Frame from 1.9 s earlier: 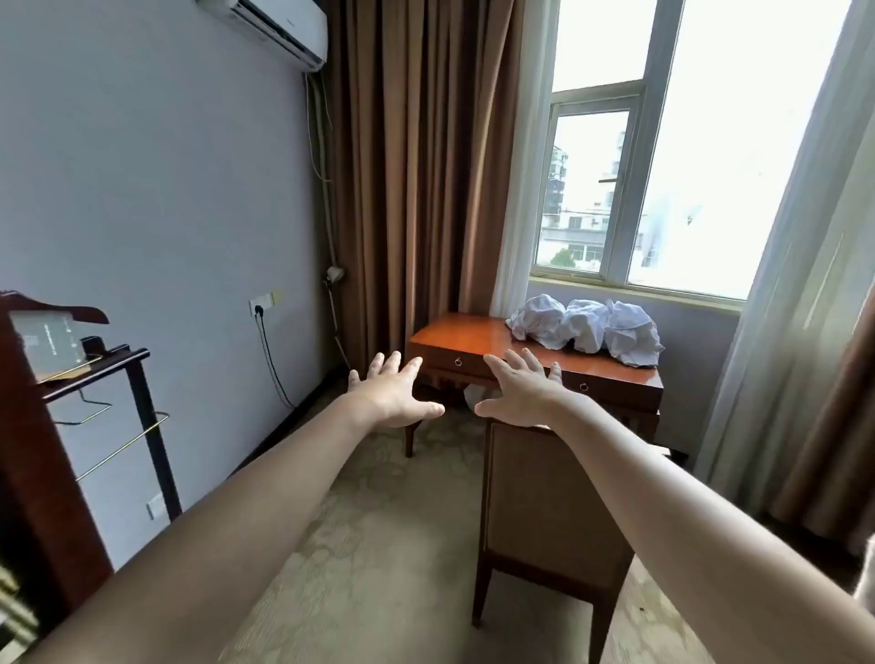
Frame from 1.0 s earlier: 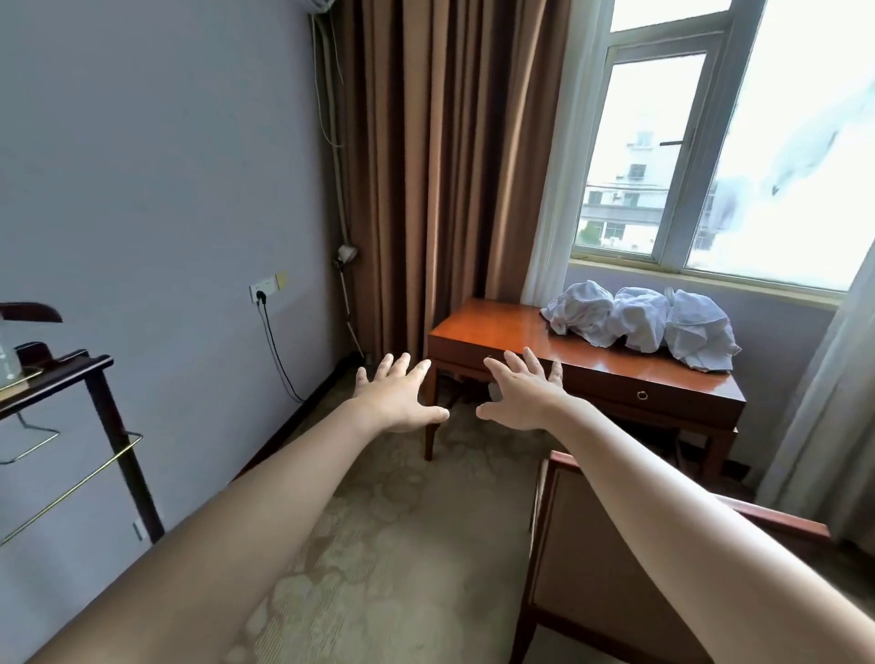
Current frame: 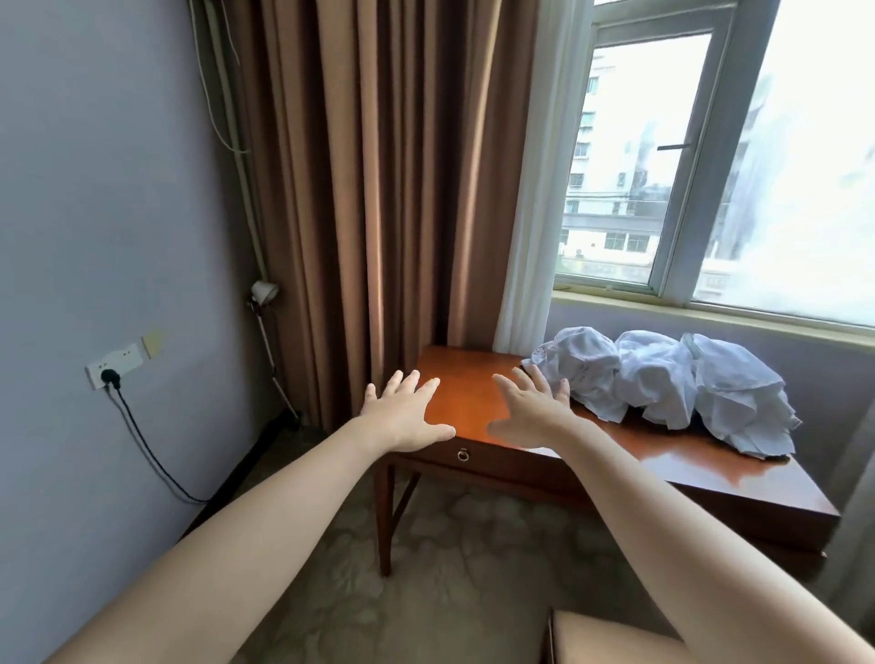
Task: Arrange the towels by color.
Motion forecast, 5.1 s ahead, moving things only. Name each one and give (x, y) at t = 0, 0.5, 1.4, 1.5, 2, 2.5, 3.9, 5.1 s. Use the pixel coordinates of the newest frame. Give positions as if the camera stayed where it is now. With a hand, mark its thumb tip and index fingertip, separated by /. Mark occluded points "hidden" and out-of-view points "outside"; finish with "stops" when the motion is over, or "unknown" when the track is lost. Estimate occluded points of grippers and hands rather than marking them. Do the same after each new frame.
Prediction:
crumpled white towel with red flower: (581, 363) (581, 363) (581, 363) (581, 363) (581, 363) (576, 371) (527, 322) (464, 377)
left hand: (452, 426)/(435, 373) (512, 360)/(505, 328) (560, 328)/(558, 312) (567, 325)/(562, 311) (586, 323)/(576, 317) (585, 332)/(559, 334) (529, 294)/(519, 282) (460, 344)/(449, 331)
right hand: (488, 422)/(493, 370) (535, 366)/(548, 334) (579, 329)/(591, 312) (584, 323)/(596, 310) (599, 320)/(610, 317) (591, 337)/(611, 342) (536, 285)/(536, 279) (472, 346)/(486, 347)

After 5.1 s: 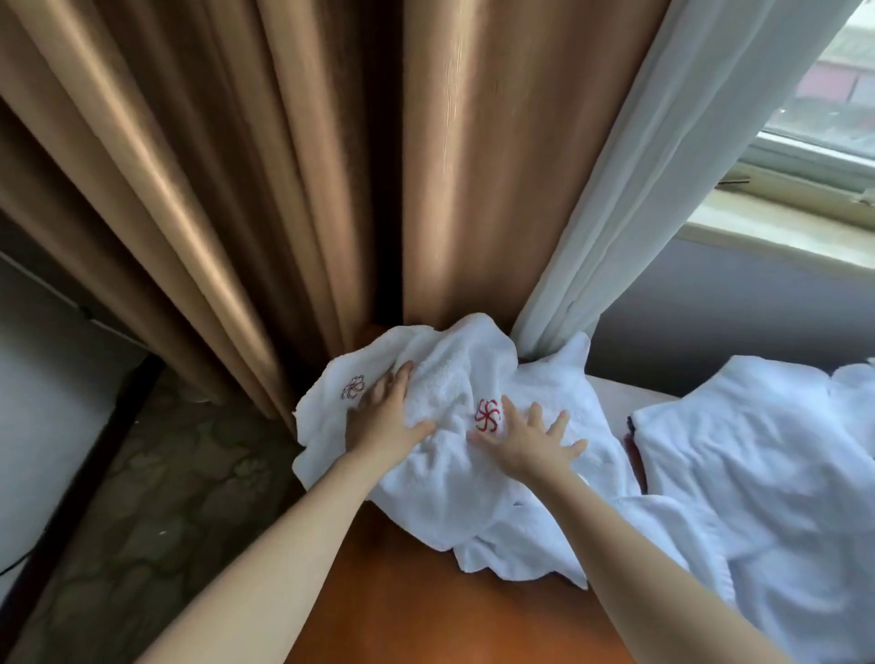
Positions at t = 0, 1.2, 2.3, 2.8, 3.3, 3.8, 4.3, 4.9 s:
crumpled white towel with red flower: (444, 438) (420, 421) stops
crumpled white towel with tag: (711, 445) (711, 445) (711, 445) (733, 476) (763, 459) (682, 423) (485, 378) (458, 409)
left hand: (434, 416)/(404, 359) (618, 444)/(602, 385) (760, 495)/(727, 414) (733, 465)/(715, 458) (760, 423)/(753, 423) (704, 367)/(691, 361) (432, 320)/(420, 305) (445, 428)/(430, 367)
right hand: (468, 425)/(504, 397) (698, 474)/(719, 420) (808, 496)/(838, 438) (829, 486)/(824, 450) outside outside/(867, 380) (564, 344)/(565, 316) (475, 445)/(475, 377)

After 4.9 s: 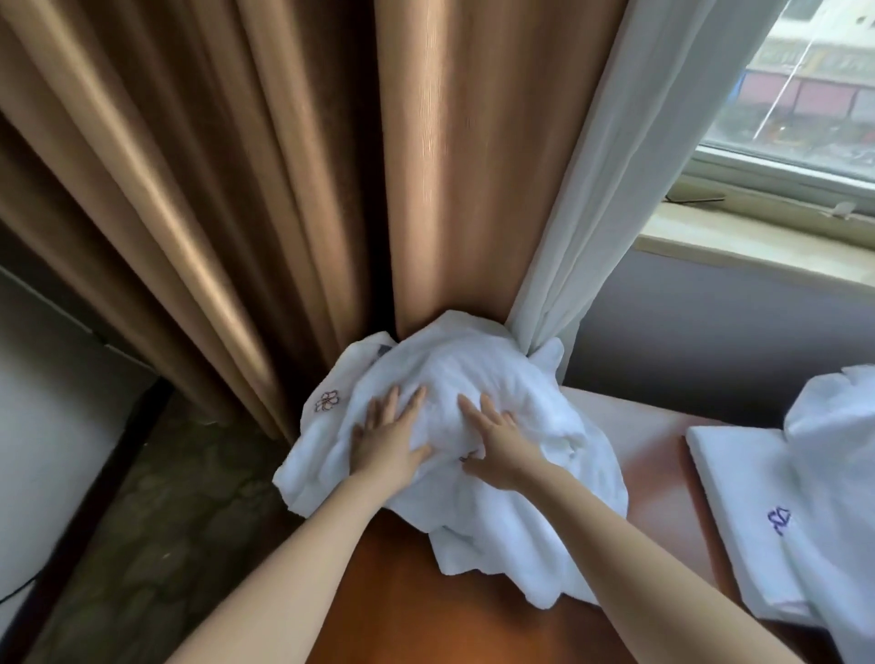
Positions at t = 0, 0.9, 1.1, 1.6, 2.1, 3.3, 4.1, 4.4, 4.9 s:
crumpled white towel with tag: (451, 424) (428, 408) (428, 408) (428, 408) (428, 408) (428, 408) (428, 408) (428, 408) hidden
large crumpled white towel: (841, 479) (841, 479) (841, 479) (841, 479) (841, 479) outside (710, 461) (543, 444) (411, 508)
left hand: (433, 441)/(418, 382) (508, 483)/(499, 417) (597, 525)/(592, 445) outside outside outside outside (750, 554)/(644, 418) (402, 587)/(317, 512)
right hand: (462, 458)/(462, 391) (553, 502)/(554, 434) (637, 543)/(648, 471) outside outside outside outside (755, 519)/(770, 391) (450, 571)/(442, 471)

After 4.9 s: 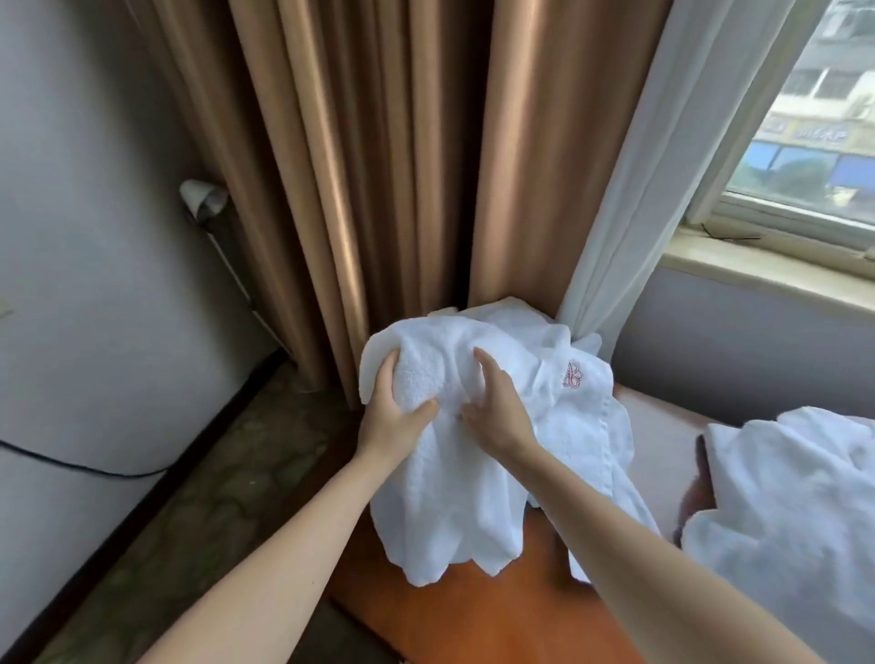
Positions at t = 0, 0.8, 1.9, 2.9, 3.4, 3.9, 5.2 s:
large crumpled white towel: (451, 431) (450, 452) (426, 409) stops
small crumpled white towel: (793, 520) (793, 520) (793, 520) (874, 557) outside (579, 431) (525, 442)
left hand: (439, 396)/(399, 345) (404, 488)/(387, 449) (841, 548)/(813, 485) (868, 501)/(857, 471) (858, 436)/outside (545, 364)/(540, 322) (520, 435)/(528, 396)
right hand: (469, 407)/(476, 349) (444, 509)/(431, 456) outside outside outside (588, 385)/(570, 340) (562, 455)/(558, 404)

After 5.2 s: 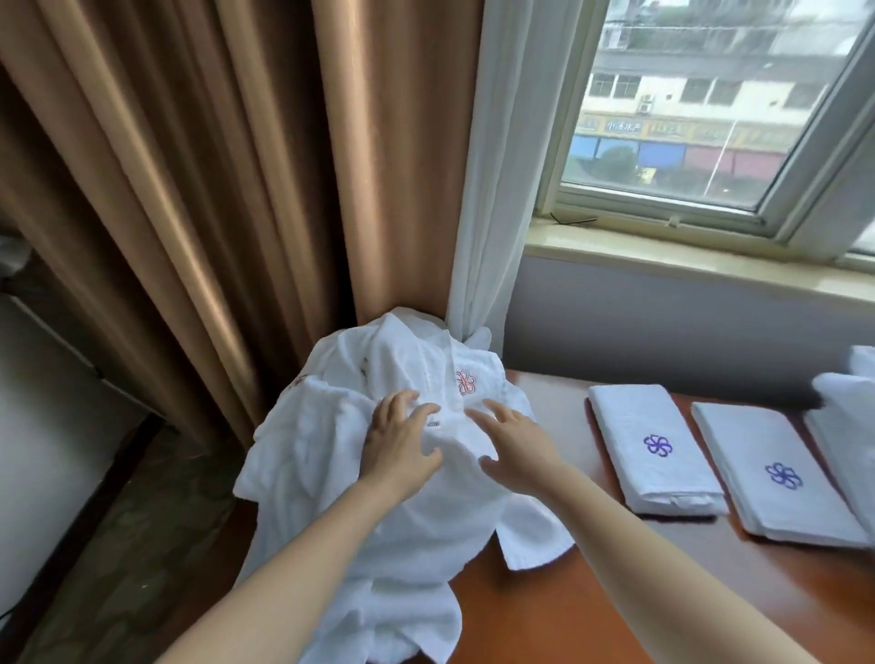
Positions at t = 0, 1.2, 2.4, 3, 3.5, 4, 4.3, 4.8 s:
crumpled white towel with red flower: (850, 431) (850, 431) outside outside (555, 397) (415, 431) (421, 424) (476, 428)
left hand: (437, 446)/(437, 404) outside outside outside/(783, 283) (528, 350)/(448, 294) (405, 431)/(351, 375) (418, 421)/(364, 372) (484, 398)/(445, 340)
right hand: (480, 454)/(467, 404) outside outside outside (549, 345)/(557, 324) (427, 439)/(438, 359) (432, 439)/(442, 366) (522, 424)/(521, 381)

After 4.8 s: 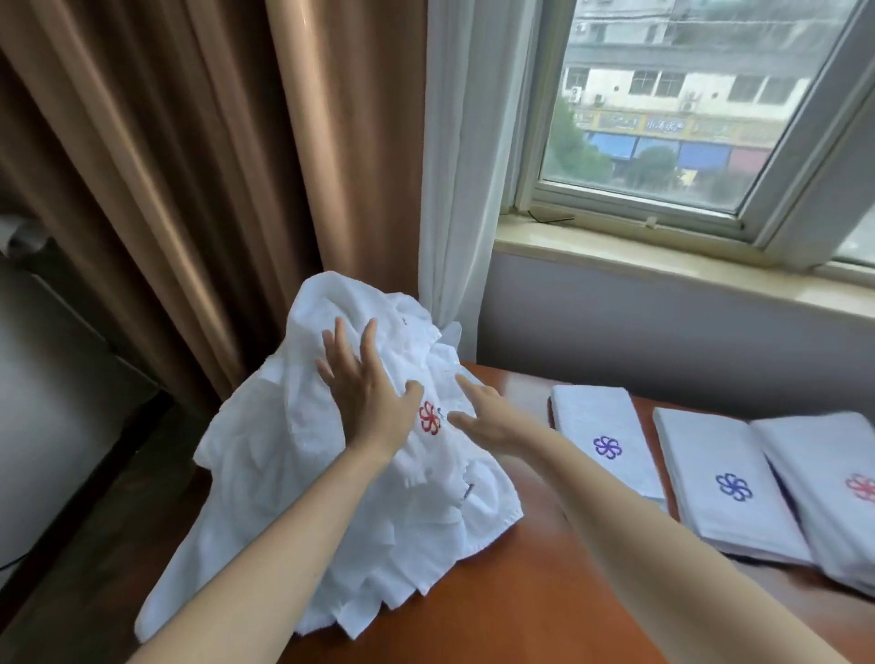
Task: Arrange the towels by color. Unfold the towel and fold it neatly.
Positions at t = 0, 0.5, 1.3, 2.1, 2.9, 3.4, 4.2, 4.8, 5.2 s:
folded white towel with red flower: (837, 486) (837, 486) (837, 486) (820, 493) (828, 511) (823, 511) (835, 496) (835, 496) hidden
left hand: (408, 383)/(371, 325) (650, 427)/(631, 367) (865, 476)/(833, 427) (830, 478)/(775, 445) (832, 491)/(801, 445) (848, 495)/(810, 449) (715, 482)/(689, 430) (461, 440)/(441, 385) (353, 417)/(340, 361)
right hand: (448, 411)/(458, 370) (696, 444)/(690, 408) outside outside outside outside (765, 481)/(745, 436) (505, 430)/(492, 383) (401, 406)/(401, 365)

